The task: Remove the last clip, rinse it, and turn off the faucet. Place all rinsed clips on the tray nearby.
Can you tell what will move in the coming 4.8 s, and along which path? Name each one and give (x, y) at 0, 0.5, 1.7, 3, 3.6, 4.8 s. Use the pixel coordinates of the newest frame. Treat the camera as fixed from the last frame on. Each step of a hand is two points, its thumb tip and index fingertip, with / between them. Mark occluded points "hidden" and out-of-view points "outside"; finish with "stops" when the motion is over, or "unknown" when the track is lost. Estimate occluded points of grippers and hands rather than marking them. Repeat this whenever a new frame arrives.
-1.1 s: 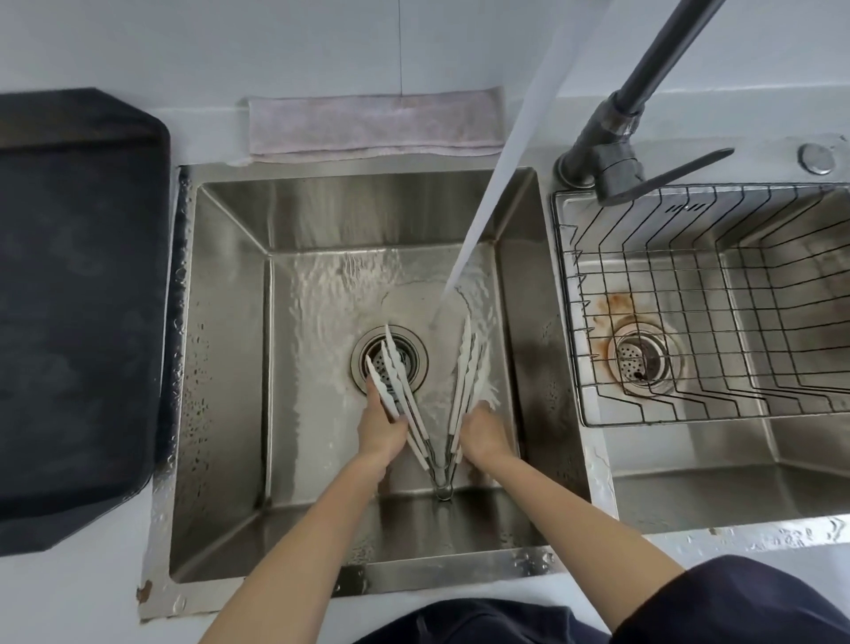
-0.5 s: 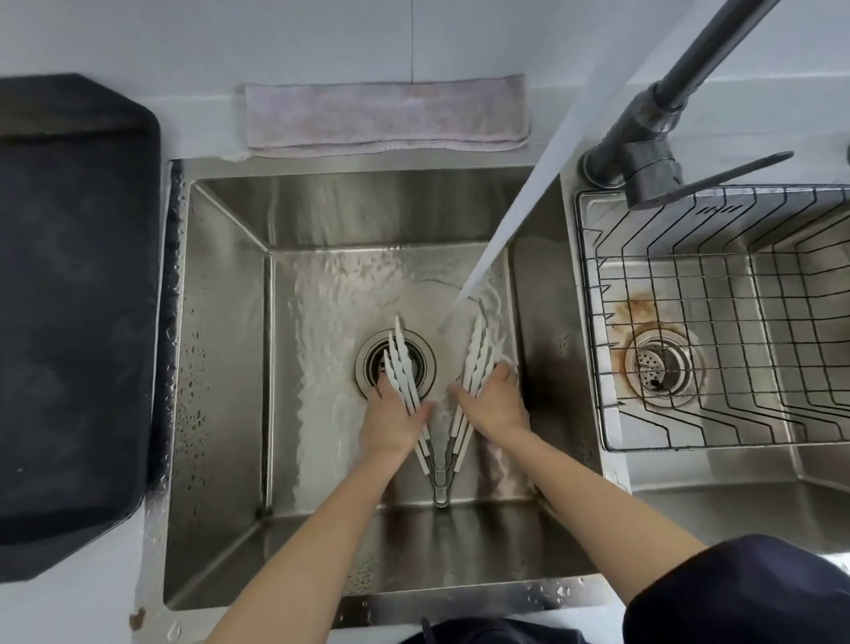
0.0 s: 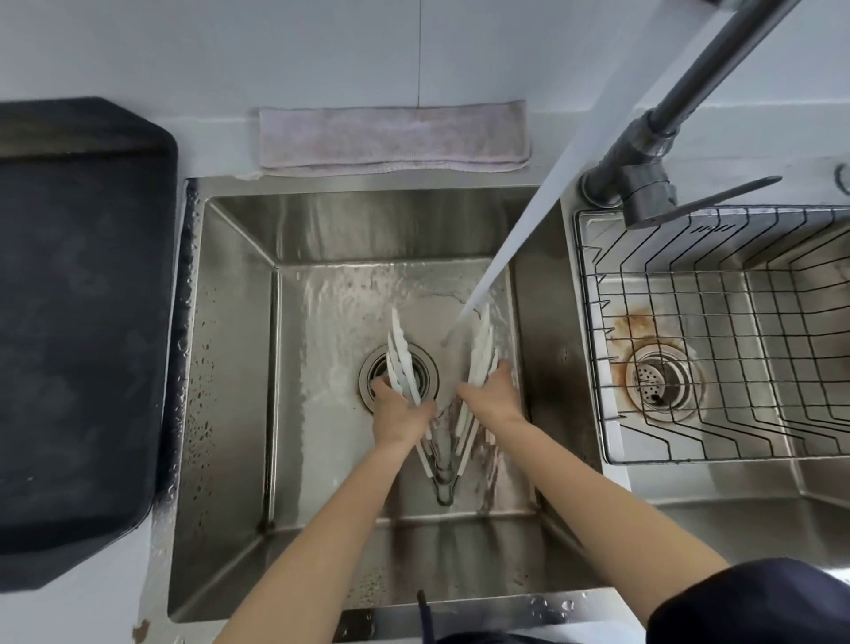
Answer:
bunch of white tongs: (441, 392) (444, 340) (504, 372) (504, 342) (483, 344) (464, 367)
left hand: (430, 400)/(396, 378) (429, 343)/(427, 336) (500, 238)/(501, 209) (479, 298)/(472, 272) (448, 305)/(441, 283) (431, 331)/(429, 318)
right hand: (458, 380)/(483, 358) (458, 289)/(468, 290) (537, 321)/(525, 329) (557, 271)/(556, 289) (750, 204)/(763, 188) (510, 340)/(503, 320)

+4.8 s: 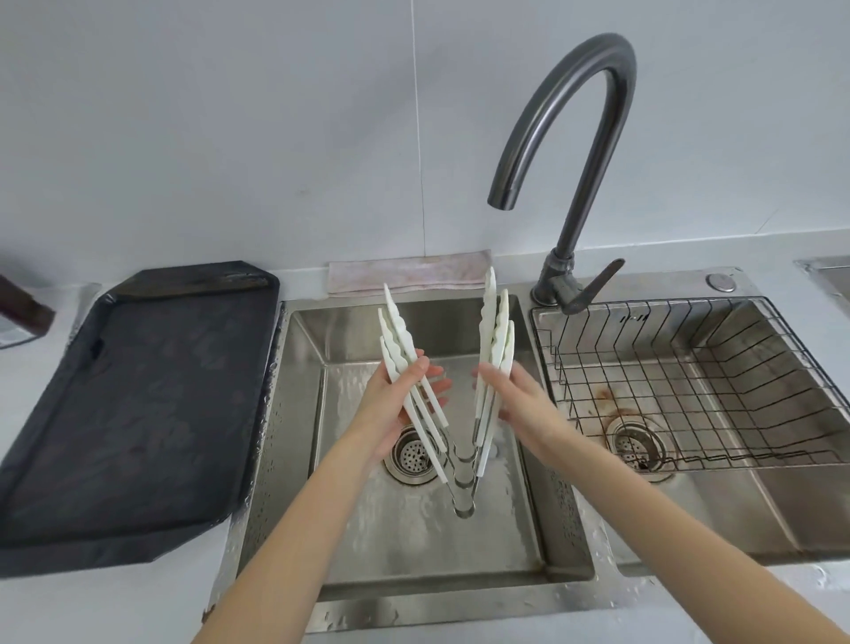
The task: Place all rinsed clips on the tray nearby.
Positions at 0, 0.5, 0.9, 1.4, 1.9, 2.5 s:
bunch of white tongs: (452, 388) (452, 399) (427, 430) (338, 405) (223, 362) (210, 347)
left hand: (429, 360)/(428, 356) (434, 400)/(434, 385) (404, 425)/(408, 425) (311, 385)/(315, 384) (198, 346)/(197, 341) (191, 340)/(187, 349)
right hand: (476, 364)/(478, 365) (471, 385)/(479, 394) (450, 418)/(446, 421) (354, 383)/(354, 388) (242, 345)/(270, 335) (231, 326)/(245, 333)

